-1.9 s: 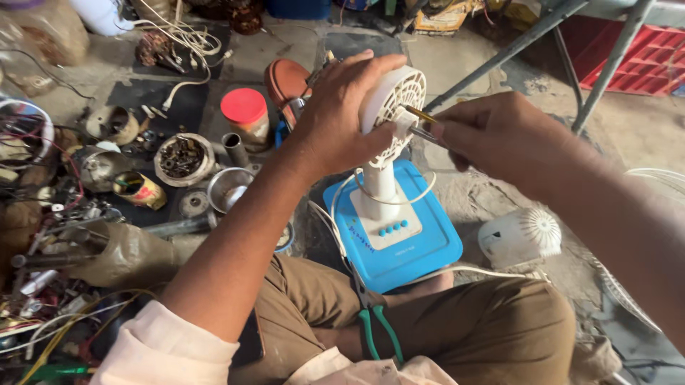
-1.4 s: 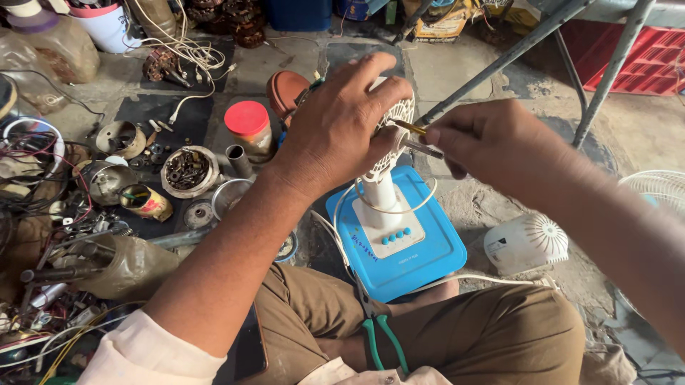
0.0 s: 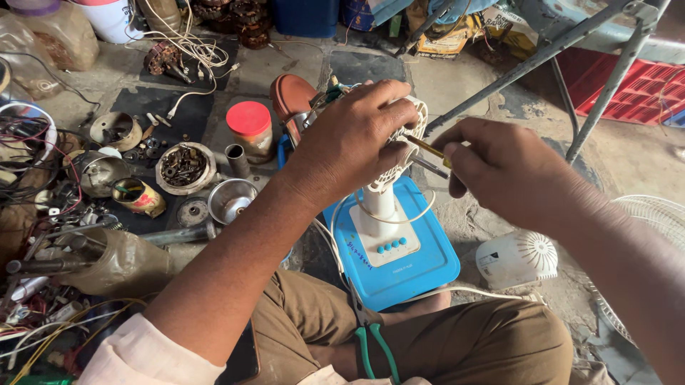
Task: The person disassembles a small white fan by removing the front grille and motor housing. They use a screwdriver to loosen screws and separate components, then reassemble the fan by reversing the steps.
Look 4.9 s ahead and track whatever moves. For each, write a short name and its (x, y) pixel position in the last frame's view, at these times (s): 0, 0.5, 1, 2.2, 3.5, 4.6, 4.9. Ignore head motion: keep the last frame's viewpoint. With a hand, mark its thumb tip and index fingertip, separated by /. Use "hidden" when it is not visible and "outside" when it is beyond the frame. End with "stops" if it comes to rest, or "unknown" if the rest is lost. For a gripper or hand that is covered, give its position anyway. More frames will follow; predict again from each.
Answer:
yellow-handled screwdriver: (442, 157) (443, 156) (444, 153) (454, 161) (457, 156) (451, 149) (454, 158)
table fan body with blue base: (380, 212) (378, 213) (378, 213) (406, 204) (392, 205) (379, 208) (378, 209)
left hand: (404, 154)/(411, 120) (406, 155)/(410, 120) (408, 148)/(407, 130) (408, 134)/(388, 114) (398, 127)/(397, 93) (403, 118)/(400, 91) (401, 119)/(399, 93)
right hand: (452, 153)/(447, 156) (452, 157)/(443, 143) (448, 157)/(446, 142) (447, 172)/(448, 154) (450, 157)/(444, 137) (456, 156)/(456, 148) (460, 158)/(456, 152)

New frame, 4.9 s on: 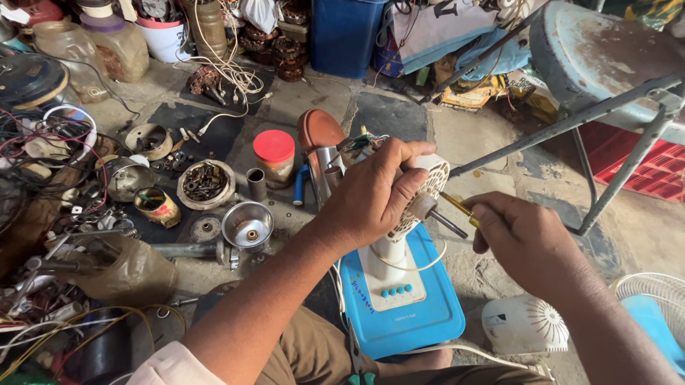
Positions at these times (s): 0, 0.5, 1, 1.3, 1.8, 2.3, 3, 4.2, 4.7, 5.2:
yellow-handled screwdriver: (470, 215) (470, 213) (465, 206) (494, 224) (433, 256) (423, 253) (414, 227) (459, 229) (463, 233) (457, 239)
round white slotted motor cover: (422, 195) (421, 195) (421, 195) (421, 194) (422, 195) (419, 193) (422, 190) (434, 186) stops
table fan body with blue base: (390, 258) (388, 257) (387, 257) (386, 256) (393, 258) (396, 258) (399, 256) (369, 273) stops
left hand: (422, 175)/(423, 149) (420, 175)/(421, 151) (424, 177)/(424, 149) (422, 176)/(422, 151) (421, 175)/(423, 147) (418, 174)/(421, 146) (420, 170)/(420, 146) (445, 178)/(433, 155) (447, 180)/(433, 156) (445, 186)/(435, 155)
right hand: (475, 216)/(472, 209) (474, 219)/(478, 200) (469, 215)/(473, 207) (480, 228)/(489, 207) (432, 267)/(431, 242) (430, 265)/(424, 243) (443, 268)/(430, 227) (468, 231)/(461, 227) (461, 241)/(458, 225) (462, 253)/(461, 227)

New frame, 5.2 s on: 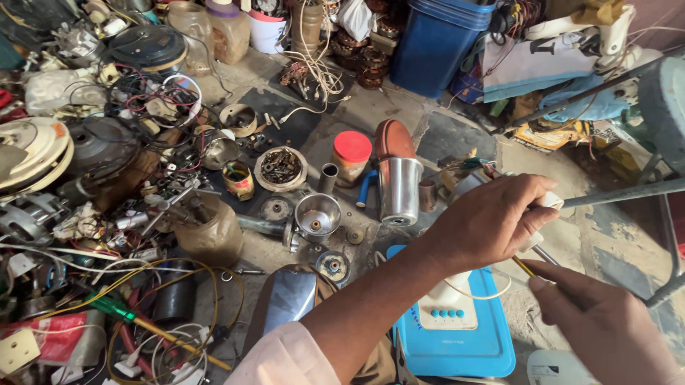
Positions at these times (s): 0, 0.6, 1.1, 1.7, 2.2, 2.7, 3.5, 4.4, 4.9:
yellow-handled screwdriver: (532, 276) (523, 271) (517, 269) (520, 272) (522, 276) (524, 274) (513, 254) (529, 284) (524, 282)
table fan body with blue base: (449, 291) (452, 290) (456, 286) (456, 287) (456, 286) (458, 283) (464, 282) (477, 292) (480, 289)
left hand: (553, 220)/(549, 187) (554, 221)/(551, 190) (549, 217)/(546, 187) (547, 213)/(544, 183) (547, 215)/(546, 185) (543, 209)/(543, 182) (541, 203)/(542, 178) (544, 219)/(533, 200) (542, 218)/(529, 194)
right hand: (536, 291)/(537, 265) (532, 284)/(527, 287) (529, 277)/(522, 263) (528, 276)/(521, 274) (532, 281)/(529, 278) (530, 281)/(525, 260) (524, 290)/(526, 266) (526, 297)/(527, 269) (518, 291)/(523, 274)

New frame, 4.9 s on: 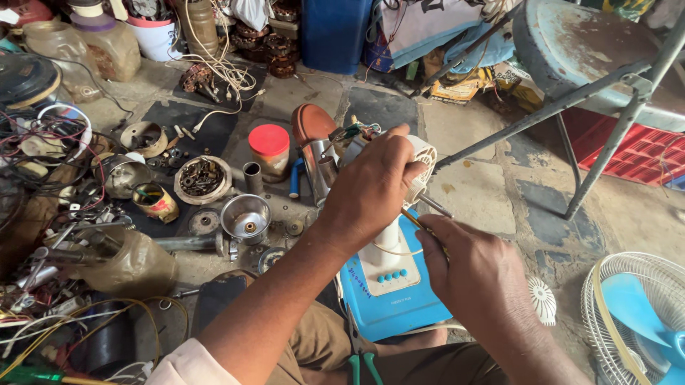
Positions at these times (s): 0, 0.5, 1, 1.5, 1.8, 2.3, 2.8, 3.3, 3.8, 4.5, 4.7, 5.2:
yellow-handled screwdriver: (424, 230) (434, 233) (422, 233) (444, 241) (436, 235) (435, 224) (440, 226) (439, 234) (438, 231) (434, 223) (431, 221) (439, 225)
left hand: (424, 166)/(406, 147) (411, 159)/(411, 135) (418, 170)/(401, 158) (414, 166)/(407, 133) (412, 164)/(405, 134) (407, 160)/(396, 144) (408, 164)/(397, 144) stops
right hand: (420, 239)/(423, 222) (427, 237)/(429, 217) (422, 242)/(425, 221) (439, 248)/(448, 233) (433, 243)/(439, 226) (436, 235)/(440, 220) (439, 228)/(433, 216) (443, 219)/(425, 233) (439, 223)/(423, 227) (442, 228)/(442, 219) (443, 220)/(433, 219) (441, 226)/(436, 218)

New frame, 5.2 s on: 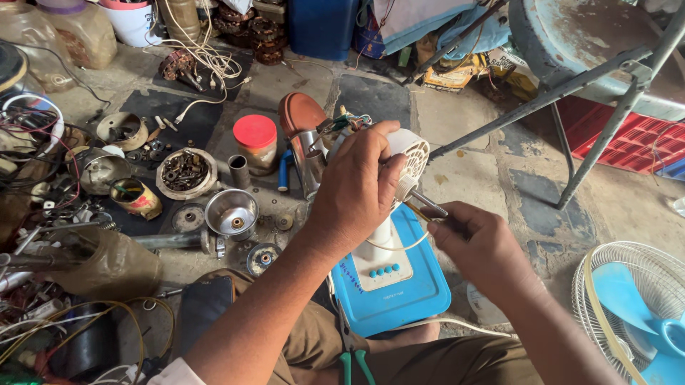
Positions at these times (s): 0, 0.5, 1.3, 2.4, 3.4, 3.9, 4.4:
yellow-handled screwdriver: (431, 221) (440, 225) (435, 218) (434, 233) (527, 305) (469, 288) (403, 269)
round white slotted motor cover: (408, 167) (411, 166) (413, 165) (416, 174) (511, 259) (530, 267) (355, 265)
table fan body with blue base: (380, 244) (380, 244) (380, 246) (378, 244) (387, 257) (392, 233) (392, 233)
left hand: (402, 161)/(389, 142) (405, 161)/(394, 134) (407, 162)/(398, 132) (409, 149)/(403, 125) (461, 194)/(453, 167) (523, 337)/(509, 305) outside/(57, 356)
right hand: (434, 222)/(429, 213) (431, 224)/(441, 210) (442, 228)/(443, 218) (435, 209)/(421, 202) (548, 284)/(536, 281) (549, 280)/(525, 276) (397, 274)/(378, 256)

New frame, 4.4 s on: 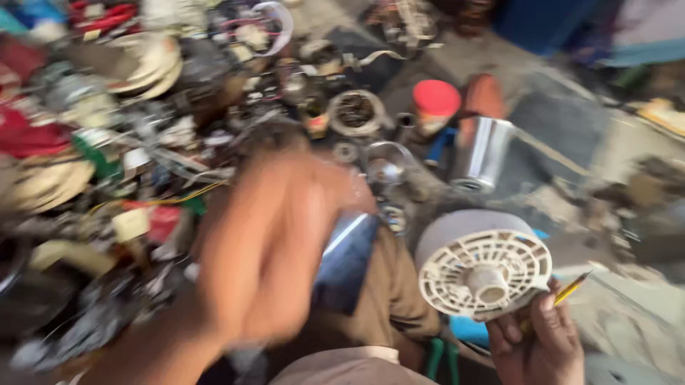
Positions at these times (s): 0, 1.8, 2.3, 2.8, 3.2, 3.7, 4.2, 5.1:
round white slotted motor cover: (484, 267) (307, 220) stops
table fan body with blue base: (476, 326) (476, 326) (476, 326) (476, 326) (656, 279) outside (617, 260) outside
left hand: (312, 232)/(343, 208) (283, 219)/(283, 211) (277, 206)/(274, 203) (372, 185)/(369, 164) (567, 222)/(551, 187) (590, 200)/(588, 182) (537, 271)/(525, 245) (630, 241)/(628, 211)

